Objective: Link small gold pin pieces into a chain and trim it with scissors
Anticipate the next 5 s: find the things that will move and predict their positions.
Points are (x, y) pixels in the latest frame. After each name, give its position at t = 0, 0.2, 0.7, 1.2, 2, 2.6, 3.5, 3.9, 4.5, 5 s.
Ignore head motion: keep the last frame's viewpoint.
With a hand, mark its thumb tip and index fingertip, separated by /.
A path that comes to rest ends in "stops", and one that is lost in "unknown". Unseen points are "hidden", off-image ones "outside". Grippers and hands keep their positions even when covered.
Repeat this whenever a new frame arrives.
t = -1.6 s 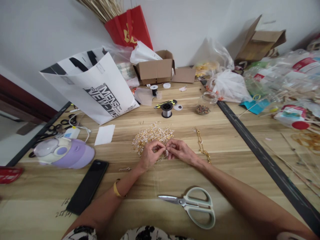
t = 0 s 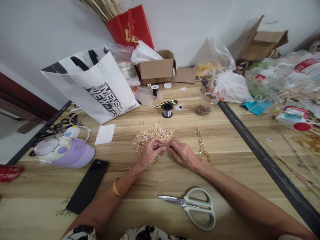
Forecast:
left hand: (167, 148)/(164, 145) (168, 149)/(165, 149) (169, 153)/(167, 151) stops

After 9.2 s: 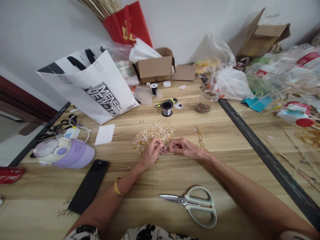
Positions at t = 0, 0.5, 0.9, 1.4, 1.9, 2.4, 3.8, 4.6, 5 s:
left hand: (166, 144)/(162, 146) (165, 143)/(162, 145) (167, 146)/(164, 147) (165, 146)/(164, 147) (167, 144)/(164, 146) (166, 143)/(163, 145) (169, 151)/(169, 153) (165, 152)/(164, 151) (164, 152)/(163, 149)
right hand: (170, 151)/(173, 153) (171, 145)/(175, 150) (171, 144)/(173, 149) (171, 144)/(173, 150) (173, 142)/(175, 148) (173, 142)/(175, 147) (168, 147)/(170, 150) (186, 156)/(176, 147) (203, 216)/(181, 201)

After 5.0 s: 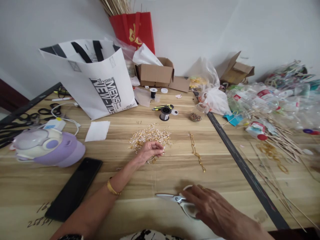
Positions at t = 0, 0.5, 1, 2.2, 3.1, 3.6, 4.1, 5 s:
scissors with pale green handles: (182, 200) (185, 195) (182, 167) (173, 164) (177, 167) (173, 163) (173, 163) (182, 173)
left hand: (165, 152)/(163, 150) (165, 152)/(162, 148) (166, 150)/(163, 145) stops
right hand: (198, 209)/(180, 197) (194, 206)/(182, 193) (183, 182)/(180, 160) (175, 169)/(171, 159) (176, 174)/(174, 163) (173, 171)/(170, 160) (174, 170)/(169, 159) (186, 179)/(180, 170)

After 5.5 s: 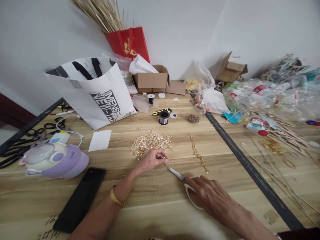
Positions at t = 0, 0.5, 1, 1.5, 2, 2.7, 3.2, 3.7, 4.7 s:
small piece of linked gold pins: (166, 158) (167, 157) (166, 155) (168, 155) (169, 155) (170, 152) stops
left hand: (169, 162)/(168, 160) (169, 160)/(168, 157) (167, 156)/(164, 155) (167, 158)/(167, 158) (169, 159)/(167, 159) (168, 153)/(167, 157) (169, 155)/(167, 156) (167, 154)/(165, 152) (168, 154)/(165, 152)
right hand: (195, 191)/(185, 184) (166, 165)/(165, 156) (167, 157)/(167, 159) (173, 151)/(172, 154) (174, 150)/(173, 154) (174, 150)/(173, 154) (174, 150)/(174, 154) (173, 150)/(171, 152) (171, 153)/(169, 152)

